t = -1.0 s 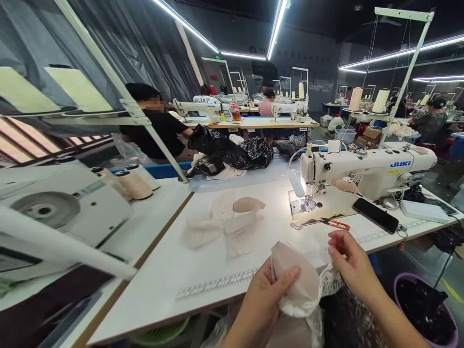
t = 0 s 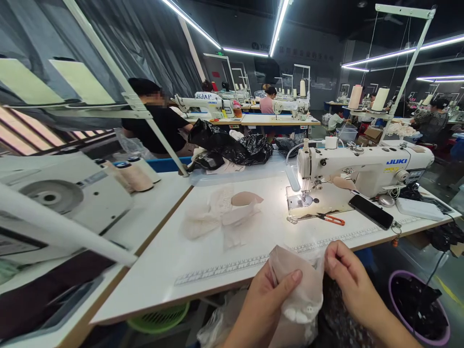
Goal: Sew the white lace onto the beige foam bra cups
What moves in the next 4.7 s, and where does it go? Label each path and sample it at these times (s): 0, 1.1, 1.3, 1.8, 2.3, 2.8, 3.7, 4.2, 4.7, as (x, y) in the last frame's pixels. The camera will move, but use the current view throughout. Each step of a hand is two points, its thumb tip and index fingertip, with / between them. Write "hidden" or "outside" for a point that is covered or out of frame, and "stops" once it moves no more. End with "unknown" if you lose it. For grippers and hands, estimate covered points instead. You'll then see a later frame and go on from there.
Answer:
beige foam bra cup with white lace: (299, 282) (298, 279) (298, 280) (297, 280) (298, 281) (303, 288) (297, 294) (297, 284) (299, 284)
left hand: (304, 270)/(303, 254) (315, 282)/(306, 264) (314, 278)/(306, 260) (315, 279)/(309, 260) (315, 278)/(309, 263) (319, 294)/(316, 280) (296, 257)/(296, 272) (300, 256)/(298, 267) (294, 245)/(287, 264)
right hand: (327, 259)/(330, 272) (323, 271)/(324, 283) (332, 255)/(334, 270) (321, 270)/(323, 282) (319, 276)/(322, 281) (323, 264)/(325, 278) (324, 285)/(332, 297) (308, 278)/(312, 273) (306, 282)/(313, 279)

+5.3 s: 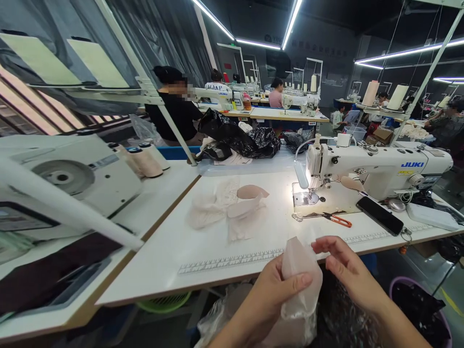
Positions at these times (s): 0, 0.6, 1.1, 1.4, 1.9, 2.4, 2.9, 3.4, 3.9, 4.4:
beige foam bra cup with white lace: (301, 275) (301, 298) (301, 297) (295, 271) (296, 296) (291, 298) (293, 300) (290, 303) (272, 316) outside
left hand: (314, 280)/(314, 266) (297, 296)/(313, 295) (299, 295)/(314, 298) (290, 269)/(303, 268) (304, 276)/(308, 274) (306, 280)/(303, 283) (300, 284)/(301, 283) (302, 288)/(301, 292) (282, 291)/(285, 294) (262, 330)/(262, 335)
right hand: (324, 258)/(314, 249) (327, 277)/(317, 279) (327, 289)/(327, 307) outside/(333, 344) (312, 269)/(310, 266) (312, 274)/(308, 283) (312, 266)/(318, 274) (309, 271)/(309, 282) (296, 286)/(290, 296) (275, 327)/(266, 346)

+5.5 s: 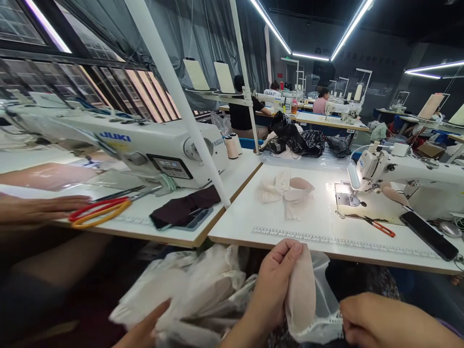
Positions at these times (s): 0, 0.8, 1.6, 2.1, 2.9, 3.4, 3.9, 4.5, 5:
beige foam bra cup with white lace: (307, 294) (327, 308) (331, 262) (341, 211) (340, 207) (332, 201) (339, 204) (328, 199) (325, 200)
orange-handled thread snips: (380, 227) (380, 227) (380, 227) (380, 227) (380, 227) (380, 227) (380, 227) (376, 218) hidden
left hand: (307, 246)/(301, 260) (335, 271)/(322, 281) (343, 244)/(330, 246) (332, 210)/(330, 215) (341, 194)/(342, 199) (349, 225)/(354, 227) (339, 191)/(341, 197) (355, 214)/(356, 217) (349, 209)/(346, 219)
right hand: (344, 321)/(350, 327) (334, 275)/(339, 281) (349, 241)/(352, 248) (351, 214)/(349, 218) (352, 209)/(349, 215) (353, 229)/(354, 233) (354, 196)/(360, 203) (371, 226)/(373, 239) (396, 235)/(391, 234)

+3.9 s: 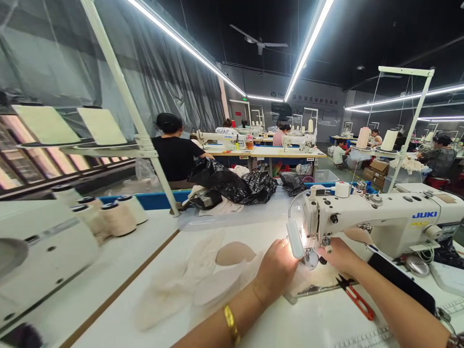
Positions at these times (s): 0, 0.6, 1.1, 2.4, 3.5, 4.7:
beige foam bra cup with white lace: (299, 275) (282, 273) (280, 275) (271, 263) (269, 268) (267, 268)
orange-handled thread snips: (357, 299) (348, 288) hidden hidden hidden hidden
left hand: (297, 255)/(302, 261) (321, 289)/(323, 293) (313, 279)/(312, 297) (304, 256)/(300, 265) (304, 260)/(304, 269) (308, 259)/(301, 269)
right hand: (320, 249)/(329, 258) (345, 305)/(352, 327) (379, 293)/(373, 291) (334, 263)/(336, 258) (314, 255)/(318, 260) (313, 255)/(317, 260)

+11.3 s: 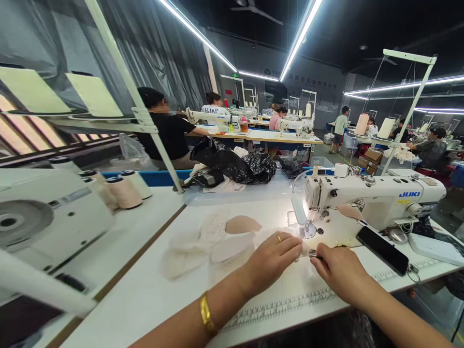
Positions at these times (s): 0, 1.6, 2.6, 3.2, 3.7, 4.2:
beige foam bra cup with white lace: (290, 238) (300, 294) (307, 301) (305, 275) (309, 264) (312, 258)
orange-handled thread snips: (313, 253) (349, 256) (349, 256) (349, 256) hidden hidden
left hand: (299, 250)/(304, 251) (296, 284)/(301, 269) (298, 273)/(308, 268) (303, 278)/(312, 273) (282, 265)/(298, 274) (295, 269)/(300, 271)
right hand: (316, 258)/(321, 263) (320, 294)/(325, 254) (318, 296)/(327, 262) (314, 299)/(312, 263) (318, 242)/(309, 253) (320, 242)/(308, 244)

